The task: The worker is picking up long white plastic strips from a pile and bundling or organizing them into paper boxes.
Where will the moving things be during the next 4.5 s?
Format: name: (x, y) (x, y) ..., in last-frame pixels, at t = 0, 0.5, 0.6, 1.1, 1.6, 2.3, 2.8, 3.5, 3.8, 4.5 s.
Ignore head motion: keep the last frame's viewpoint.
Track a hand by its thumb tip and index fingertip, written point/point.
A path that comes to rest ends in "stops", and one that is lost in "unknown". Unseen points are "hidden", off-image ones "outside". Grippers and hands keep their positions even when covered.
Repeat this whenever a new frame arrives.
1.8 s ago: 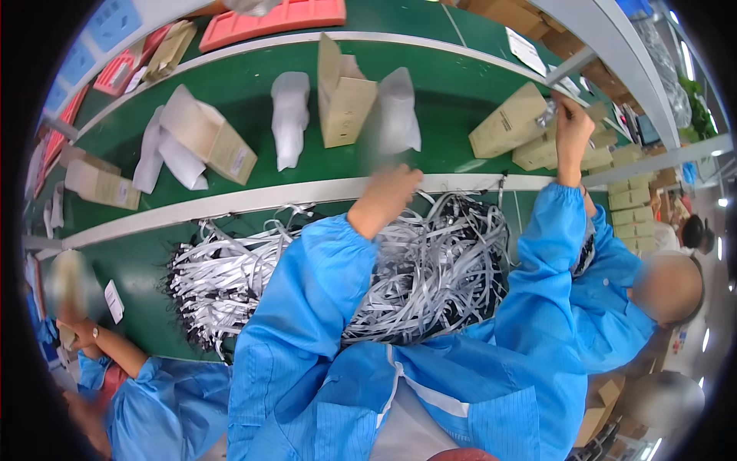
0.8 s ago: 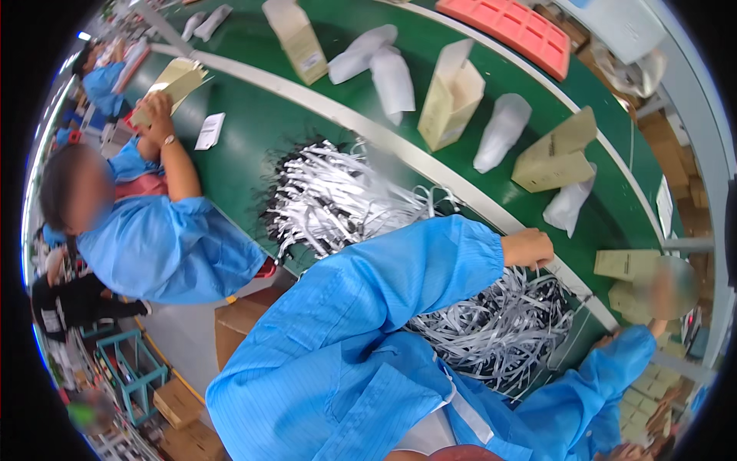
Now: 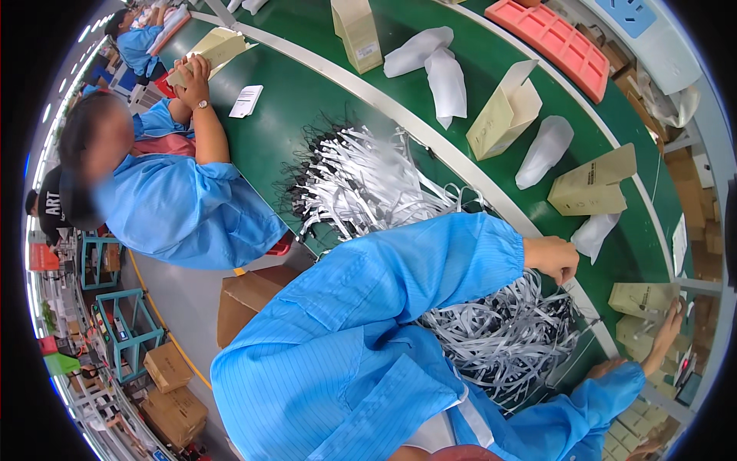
white lanyard strap: hidden (610, 257) (611, 242) (590, 296) (618, 303) (611, 275) (659, 234) hidden hidden hidden
white lanyard strap: hidden hidden hidden hidden hidden hidden hidden hidden (536, 270) (510, 170)
left hand: (557, 282)/(562, 280) (621, 264)/(623, 258) (627, 246)/(628, 239) (519, 242)/(526, 233) (600, 266)/(616, 241) (606, 272)/(612, 244) (623, 248)/(622, 180) (534, 263)/(541, 253) (533, 259)/(534, 255) (491, 108)/(482, 69)
right hand: (675, 304)/(681, 296) (586, 289)/(601, 262) (544, 277)/(544, 256) (651, 340)/(649, 326) (656, 321)/(669, 301) (655, 275)/(644, 275) (683, 235)/(674, 219) (629, 259)/(626, 252) (578, 257)/(584, 235) (525, 281)/(524, 258)

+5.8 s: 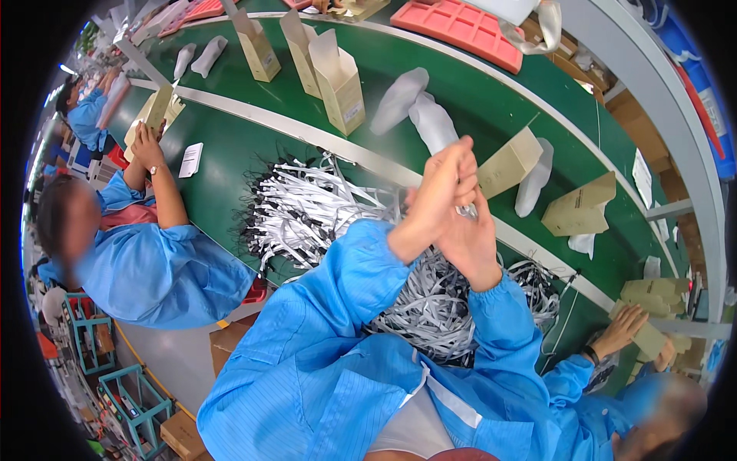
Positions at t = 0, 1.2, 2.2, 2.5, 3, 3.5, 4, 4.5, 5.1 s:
white lanyard strap: (465, 209) (535, 156) hidden hidden hidden hidden hidden hidden hidden
white lanyard strap: hidden hidden hidden (501, 253) (429, 170) (536, 240) (493, 164) (476, 211) (479, 212)
left hand: (462, 138)/(473, 157) (536, 200)/(517, 130) (474, 243)/(479, 234) (487, 246)/(492, 237) (414, 141)/(384, 97) (526, 287)/(542, 254) (468, 119)/(508, 130) (478, 129)/(478, 167) (466, 127)/(454, 165)
right hand: (471, 187)/(434, 185) (553, 145)/(545, 144) (530, 218)/(529, 212) (514, 223)/(524, 197) (501, 283)/(488, 275) (561, 221)/(553, 224) (507, 201)/(508, 191) (603, 200)/(608, 190) (625, 215)/(621, 188)

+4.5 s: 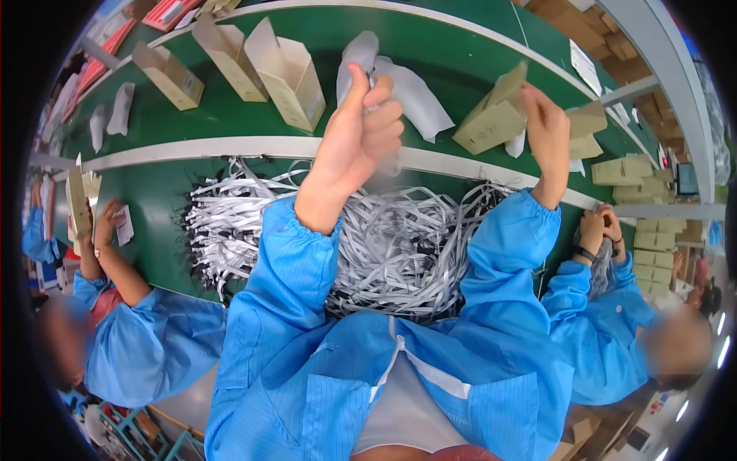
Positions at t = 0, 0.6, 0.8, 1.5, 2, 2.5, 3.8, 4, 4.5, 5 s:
white lanyard strap: (387, 156) (389, 156) (407, 156) (450, 129) (400, 122) (395, 110) (372, 52) hidden hidden hidden
white lanyard strap: hidden hidden hidden hidden hidden hidden hidden hidden (340, 161) (478, 179)
left hand: (354, 64)/(370, 105) (338, 67)/(338, 115) (358, 85)/(360, 125) (424, 111)/(447, 112) (332, 101)/(385, 103) (394, 100)/(431, 93) (403, 101)/(332, 58) (384, 115)/(342, 63) (335, 152)/(331, 148) (375, 213)/(376, 211)
right hand: (545, 94)/(548, 81) (579, 103)/(564, 74) (458, 95)/(403, 83) (477, 102)/(458, 63) (487, 99)/(446, 61) (421, 98)/(428, 60) (390, 30)/(378, 33) (365, 51)/(366, 44) (383, 80)/(378, 56) (611, 143)/(564, 161)

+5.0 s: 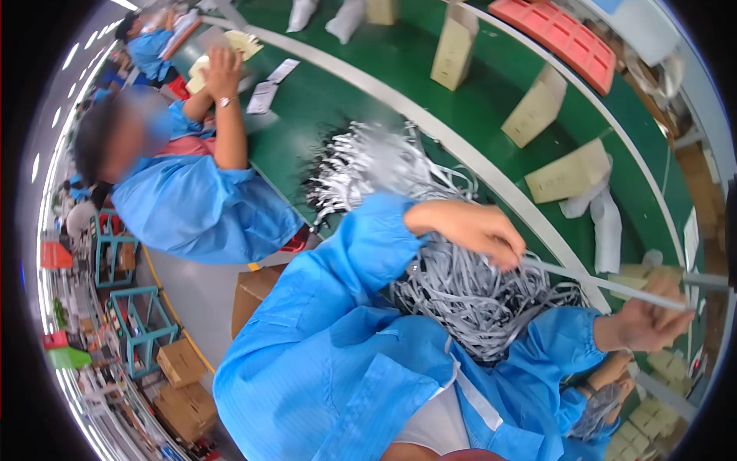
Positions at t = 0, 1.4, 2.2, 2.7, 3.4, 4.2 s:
white lanyard strap: (599, 282) (532, 150) (520, 122) (511, 145) (614, 121) hidden
left hand: (521, 256)/(519, 255) (540, 186)/(555, 135) (509, 78)/(543, 100) (510, 84)/(543, 110) (488, 184)/(490, 174) (484, 172)/(488, 166)
right hand: (680, 313)/(648, 307) (534, 134)/(532, 143) (526, 148)/(532, 141) (527, 132)/(528, 119) (624, 110)/(628, 105) (544, 154)/(551, 148)

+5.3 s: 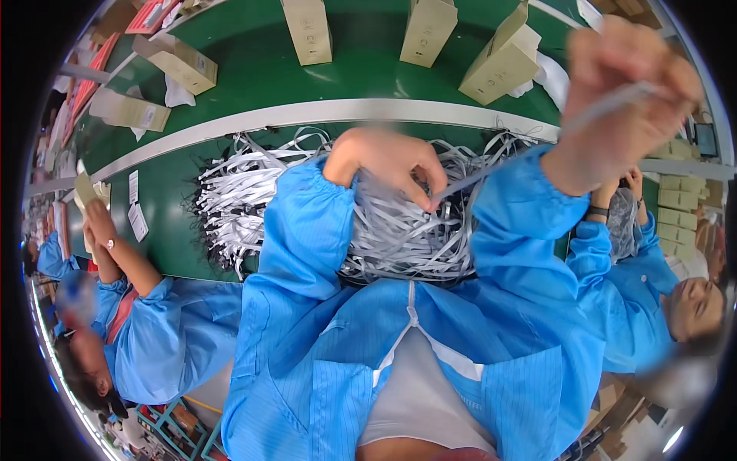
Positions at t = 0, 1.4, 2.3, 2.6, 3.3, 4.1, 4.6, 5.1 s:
white lanyard strap: (530, 144) (386, 30) (339, 79) (332, 74) (333, 83) (346, 74) (347, 74) outside
left hand: (425, 206)/(432, 202) (353, 58)/(392, 75) (280, 61)/(301, 68) (298, 56)/(329, 48) (275, 65)/(312, 53) (330, 52)/(342, 60) (335, 53)/(348, 60) (328, 48)/(359, 60)
right hand: (660, 89)/(653, 52) (416, 13)/(414, 15) (349, 95)/(355, 85) (329, 80)/(321, 64) (339, 80)/(329, 76) (345, 80)/(338, 73) (347, 77)/(340, 71) outside

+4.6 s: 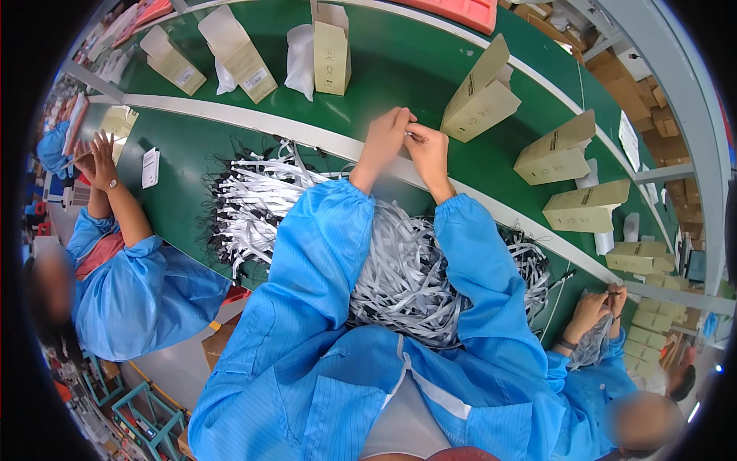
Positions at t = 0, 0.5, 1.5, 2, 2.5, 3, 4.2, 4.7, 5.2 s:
white lanyard strap: (407, 133) (571, 115) hidden hidden hidden hidden hidden hidden hidden
white lanyard strap: hidden hidden hidden hidden hidden (448, 199) (438, 162) (467, 152) (522, 152)
left hand: (405, 109)/(412, 119) (403, 103)/(422, 124) (441, 137)/(443, 142) (437, 186)/(446, 176) (443, 183)/(455, 170) (452, 152)/(455, 144) (414, 111)/(445, 96) (411, 189)/(414, 69) (478, 154)/(491, 169)
right hand: (405, 136)/(402, 127) (582, 127)/(588, 115) (559, 99)/(553, 91) (435, 114)/(431, 125) (435, 122)/(437, 135) (442, 201)/(461, 191) (432, 198)/(412, 185) (483, 164)/(483, 165) (553, 156)/(553, 152)

